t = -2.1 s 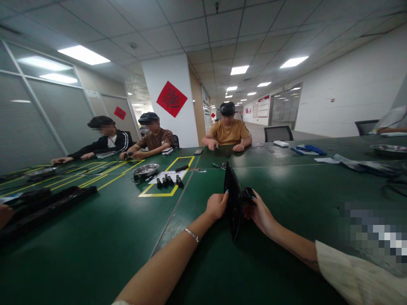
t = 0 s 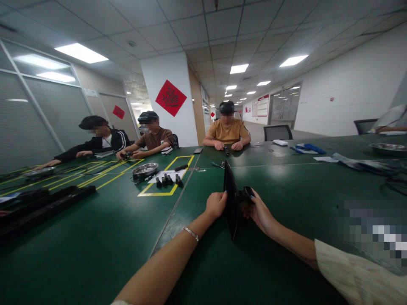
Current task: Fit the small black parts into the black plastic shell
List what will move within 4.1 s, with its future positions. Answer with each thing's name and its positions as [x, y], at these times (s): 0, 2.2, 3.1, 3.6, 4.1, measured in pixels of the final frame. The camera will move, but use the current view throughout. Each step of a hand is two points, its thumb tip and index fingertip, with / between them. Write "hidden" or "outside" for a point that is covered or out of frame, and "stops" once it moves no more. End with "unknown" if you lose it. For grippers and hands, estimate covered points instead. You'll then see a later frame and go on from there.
glossy black plastic shell: [231, 201] [230, 206] [227, 211] [227, 213] [228, 209]
small black plastic part: [245, 197] [243, 190] [239, 195] [237, 195] [234, 194]
right hand: [249, 198]/[246, 189] [239, 210]/[238, 194] [244, 238]/[249, 188] [244, 238]/[240, 192] [218, 243]/[212, 216]

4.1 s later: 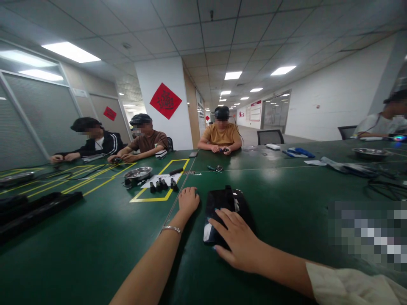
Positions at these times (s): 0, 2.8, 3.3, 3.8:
right hand: [217, 249]/[209, 221] [330, 174]/[337, 168] unknown

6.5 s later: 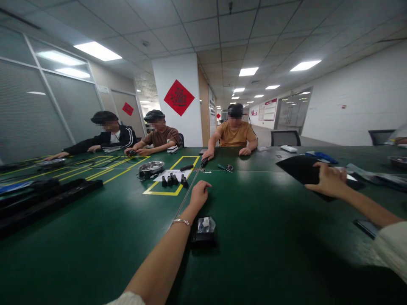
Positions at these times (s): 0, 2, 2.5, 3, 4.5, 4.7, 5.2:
glossy black plastic shell: [307, 174] [252, 241] stops
small black plastic part: [205, 233] [205, 233] [205, 233] [205, 233] [196, 239] [198, 237] [260, 221]
left hand: [204, 190]/[210, 187] [206, 193]/[214, 193] [208, 194]/[215, 194] [208, 195]/[216, 194] [210, 193]/[215, 191] stops

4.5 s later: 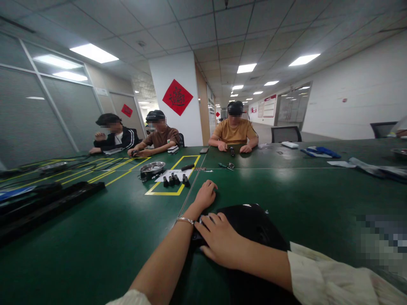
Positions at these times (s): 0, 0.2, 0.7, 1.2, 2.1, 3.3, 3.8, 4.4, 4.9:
glossy black plastic shell: [256, 237] [256, 237] [256, 237] [256, 237] [256, 237] [256, 237] [254, 238] [256, 208] [256, 207]
small black plastic part: [199, 238] [201, 236] [262, 219] [260, 218] [257, 221] hidden [261, 218] [276, 213] [274, 212]
left hand: [211, 192]/[217, 189] [212, 192]/[217, 189] [213, 193]/[217, 192] [213, 193]/[217, 192] [214, 192]/[219, 188] [219, 184]/[221, 184] [208, 180]/[212, 181] [240, 200]/[237, 203] [245, 201]/[240, 207]
right hand: [201, 250]/[196, 226] [204, 254]/[201, 238] [256, 210]/[253, 196] [253, 214]/[254, 213] [262, 206]/[267, 209] [242, 220]/[238, 195] [263, 199]/[258, 184] [267, 202]/[257, 197] [267, 202]/[260, 199]

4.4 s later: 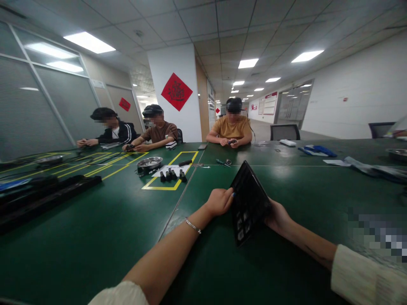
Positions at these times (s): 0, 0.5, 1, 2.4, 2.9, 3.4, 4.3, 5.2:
small black plastic part: [269, 208] [267, 207] [267, 207] hidden [266, 207] [266, 207] [266, 207] [262, 202]

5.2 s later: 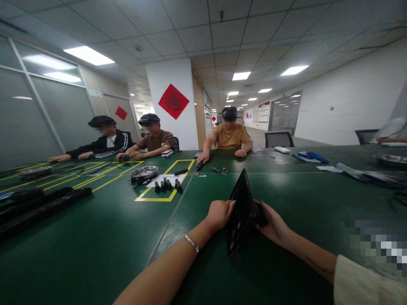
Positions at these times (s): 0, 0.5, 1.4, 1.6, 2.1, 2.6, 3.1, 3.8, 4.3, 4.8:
small black plastic part: [260, 213] [262, 214] [261, 214] [261, 214] [262, 214] [262, 214] [264, 216] [265, 216] [266, 217] [267, 219]

